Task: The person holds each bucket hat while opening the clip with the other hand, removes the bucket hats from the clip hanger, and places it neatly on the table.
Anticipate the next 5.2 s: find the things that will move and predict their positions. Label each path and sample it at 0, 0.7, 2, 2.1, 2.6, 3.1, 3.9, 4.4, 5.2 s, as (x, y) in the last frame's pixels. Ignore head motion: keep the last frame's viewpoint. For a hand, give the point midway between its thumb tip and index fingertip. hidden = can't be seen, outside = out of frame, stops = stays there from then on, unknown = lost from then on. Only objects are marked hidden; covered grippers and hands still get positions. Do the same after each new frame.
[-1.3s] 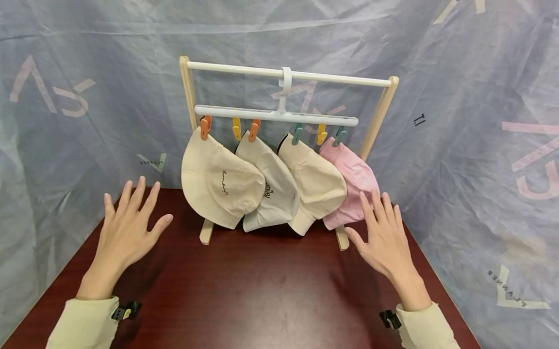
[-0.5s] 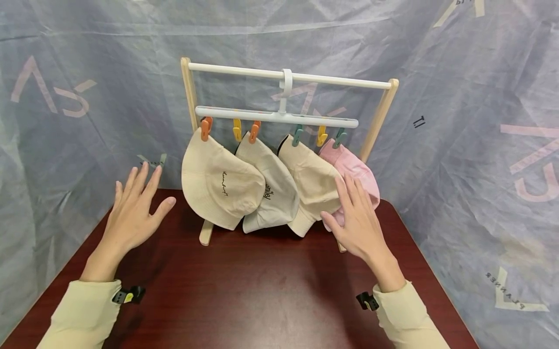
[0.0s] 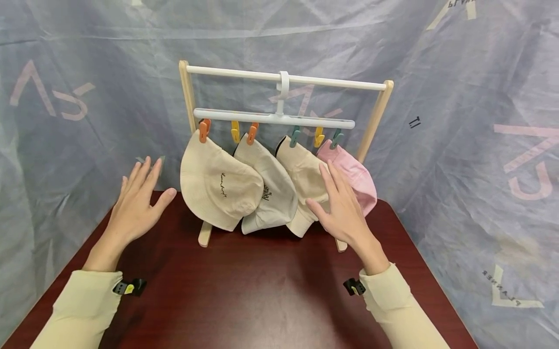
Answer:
left hand: (166, 174) (168, 164) (178, 155) (180, 153) (185, 151) stops
right hand: (315, 182) (298, 169) (262, 158) (260, 158) (250, 155) (242, 152) (230, 150) (221, 146) (208, 134)

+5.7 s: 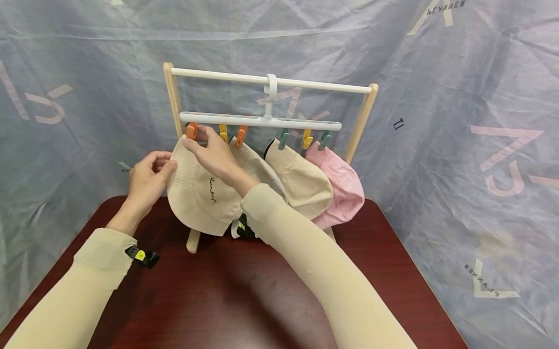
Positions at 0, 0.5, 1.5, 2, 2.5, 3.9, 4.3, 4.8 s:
cream bucket hat with black script: (206, 190) (206, 190) (204, 190) (203, 191) (203, 193) (201, 196) stops
orange hanger clip: (190, 134) (191, 132) (191, 137) (191, 137) (191, 139) (195, 144) stops
left hand: (174, 157) (174, 157) (173, 158) (172, 159) (172, 161) (174, 164) (173, 167) (168, 170)

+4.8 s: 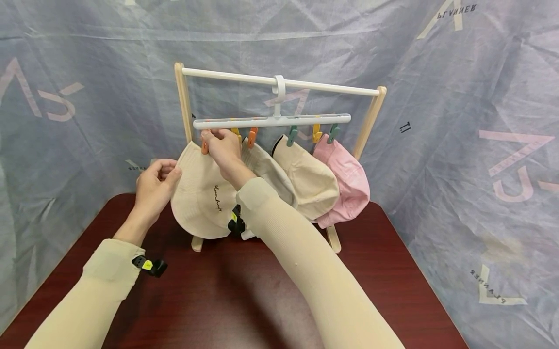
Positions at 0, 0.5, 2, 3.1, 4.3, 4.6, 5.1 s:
left hand: (179, 165) (173, 170) (164, 174) stops

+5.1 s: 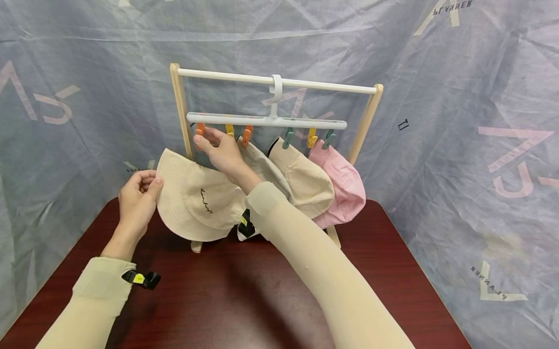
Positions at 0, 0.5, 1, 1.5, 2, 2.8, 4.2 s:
right hand: (196, 131) (200, 134) (210, 136) (229, 144) (245, 153) (256, 168) (254, 197)

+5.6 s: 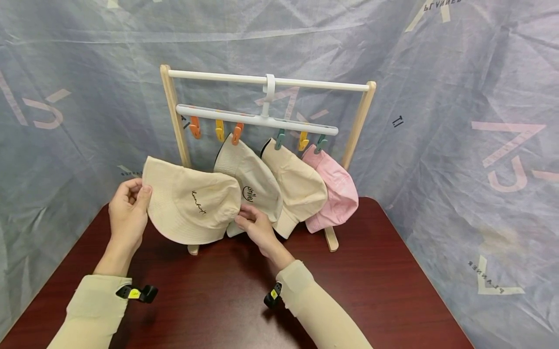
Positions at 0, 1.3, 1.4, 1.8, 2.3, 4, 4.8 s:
cream bucket hat with black script: (190, 204) (183, 208) (181, 209) (175, 216) (168, 222) (146, 248) (137, 258)
left hand: (148, 184) (139, 190) (136, 191) (128, 197) (120, 204) (90, 236) (81, 251)
right hand: (236, 212) (229, 219) (228, 220) (224, 222) (218, 226) (191, 236) (180, 244)

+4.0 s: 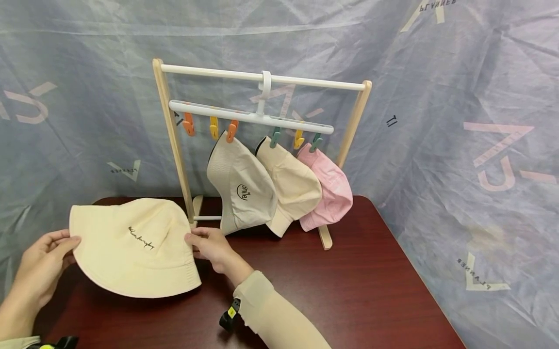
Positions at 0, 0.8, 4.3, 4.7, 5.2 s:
cream bucket hat with black script: (137, 247) (128, 257) (111, 279) stops
left hand: (78, 235) (69, 252) unknown
right hand: (185, 235) (173, 243) (159, 256) (165, 252) (182, 240)

